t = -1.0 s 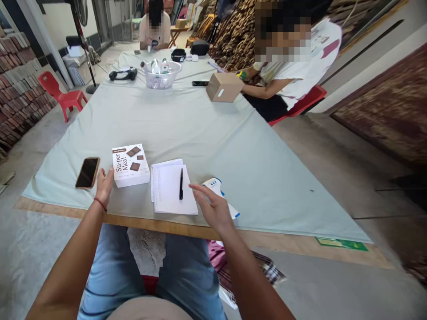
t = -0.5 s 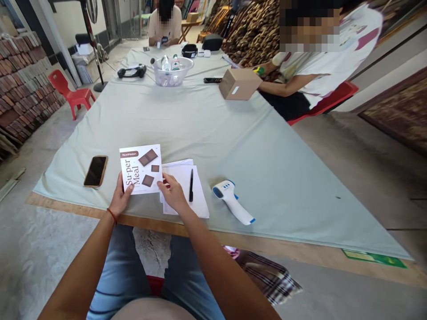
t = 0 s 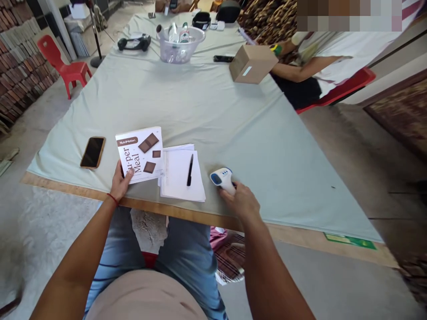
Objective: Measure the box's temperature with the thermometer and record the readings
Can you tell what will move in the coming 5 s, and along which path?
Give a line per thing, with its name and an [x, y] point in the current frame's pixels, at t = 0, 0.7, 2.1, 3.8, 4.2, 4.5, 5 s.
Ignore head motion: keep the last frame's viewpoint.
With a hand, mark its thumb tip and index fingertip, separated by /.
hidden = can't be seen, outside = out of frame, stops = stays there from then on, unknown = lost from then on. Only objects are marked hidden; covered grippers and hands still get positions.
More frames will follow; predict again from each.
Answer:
white Super Meal box: [140, 155] [142, 157] [141, 158] hidden [143, 135] stops
white and blue infrared thermometer: [225, 182] [154, 188] [163, 195] [239, 188] stops
black pen: [190, 170] [190, 170] [190, 170] [199, 166] [193, 190] [199, 197] [191, 197]
right hand: [222, 189]/[228, 184] [148, 193]/[147, 199] [156, 202]/[158, 210] [198, 169]/[193, 161] [185, 184]/[181, 179] [181, 189]/[179, 188] [174, 191]/[173, 194]

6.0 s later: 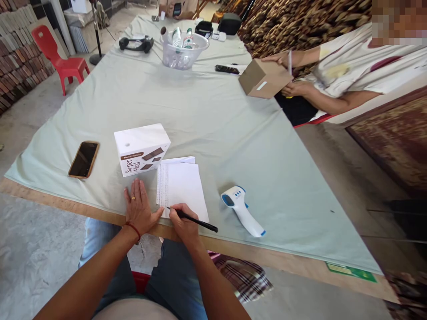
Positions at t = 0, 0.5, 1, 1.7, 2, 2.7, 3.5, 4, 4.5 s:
white and blue infrared thermometer: [242, 210] [242, 210] [242, 210] [242, 210] [242, 210] [242, 210] [242, 210] [233, 203] [198, 206]
black pen: [192, 219] [191, 219] [190, 219] [190, 220] [194, 220] [194, 220] [183, 180] stops
right hand: [172, 210]/[171, 213] [172, 210]/[171, 214] [172, 210]/[171, 214] [173, 210]/[172, 214] [176, 210]/[174, 213] [175, 209]/[173, 213] [212, 196]/[213, 183] [227, 209]/[236, 204] [186, 209]/[182, 199]

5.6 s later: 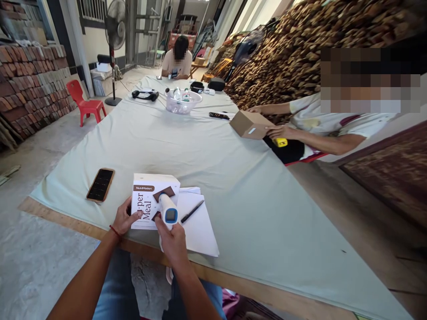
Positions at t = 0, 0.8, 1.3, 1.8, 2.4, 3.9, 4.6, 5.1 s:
white Super Meal box: [153, 200] [153, 199] [146, 192] [144, 168] stops
white and blue infrared thermometer: [168, 215] [167, 213] [198, 240] [239, 264] [240, 237] [247, 241] stops
black pen: [192, 212] [192, 212] [192, 212] [192, 212] [192, 212] [213, 253] [204, 250] [204, 251]
left hand: [142, 211]/[141, 198] [142, 212]/[141, 198] [138, 208]/[128, 194] [140, 189]/[123, 180] [170, 229]/[168, 209] [174, 238]/[173, 219] stops
right hand: [156, 216]/[154, 218] [155, 214]/[154, 215] [185, 243]/[177, 241] [217, 264]/[206, 252] [230, 239]/[234, 232] [188, 237]/[188, 240] [182, 237]/[181, 241] [182, 238]/[182, 242]

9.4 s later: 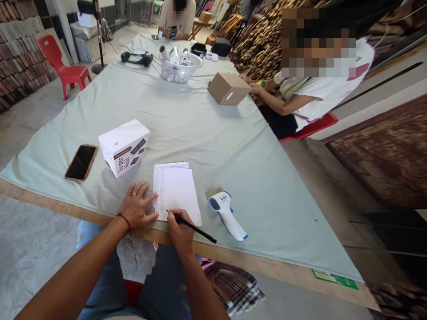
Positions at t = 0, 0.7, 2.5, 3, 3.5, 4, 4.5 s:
black pen: [191, 227] [192, 227] hidden [192, 222] [182, 201] stops
left hand: [156, 216]/[156, 198] [154, 214]/[155, 195] [165, 240]/[170, 221] [152, 208]/[156, 199] [153, 214]/[154, 199] stops

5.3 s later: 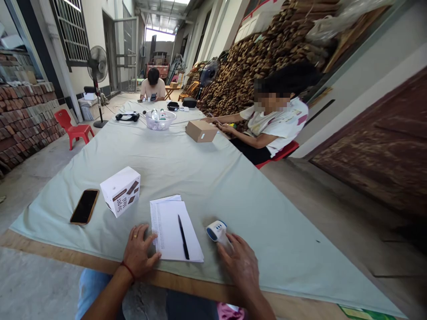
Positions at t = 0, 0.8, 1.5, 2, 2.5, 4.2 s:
white Super Meal box: [121, 191] [121, 191] [123, 194] [129, 206] [130, 206] [120, 195]
white and blue infrared thermometer: [220, 236] [222, 238] [168, 236] [135, 234] [136, 235] [196, 265]
left hand: [157, 253]/[157, 237] [156, 252]/[157, 237] [122, 209]/[113, 203] [123, 219]/[123, 212] [123, 219]/[123, 212] [118, 215]/[104, 208]
right hand: [220, 242]/[223, 234] [220, 245]/[227, 239] [167, 242]/[163, 253] [141, 240]/[142, 251] [139, 239]/[141, 250] [190, 265]/[188, 278]

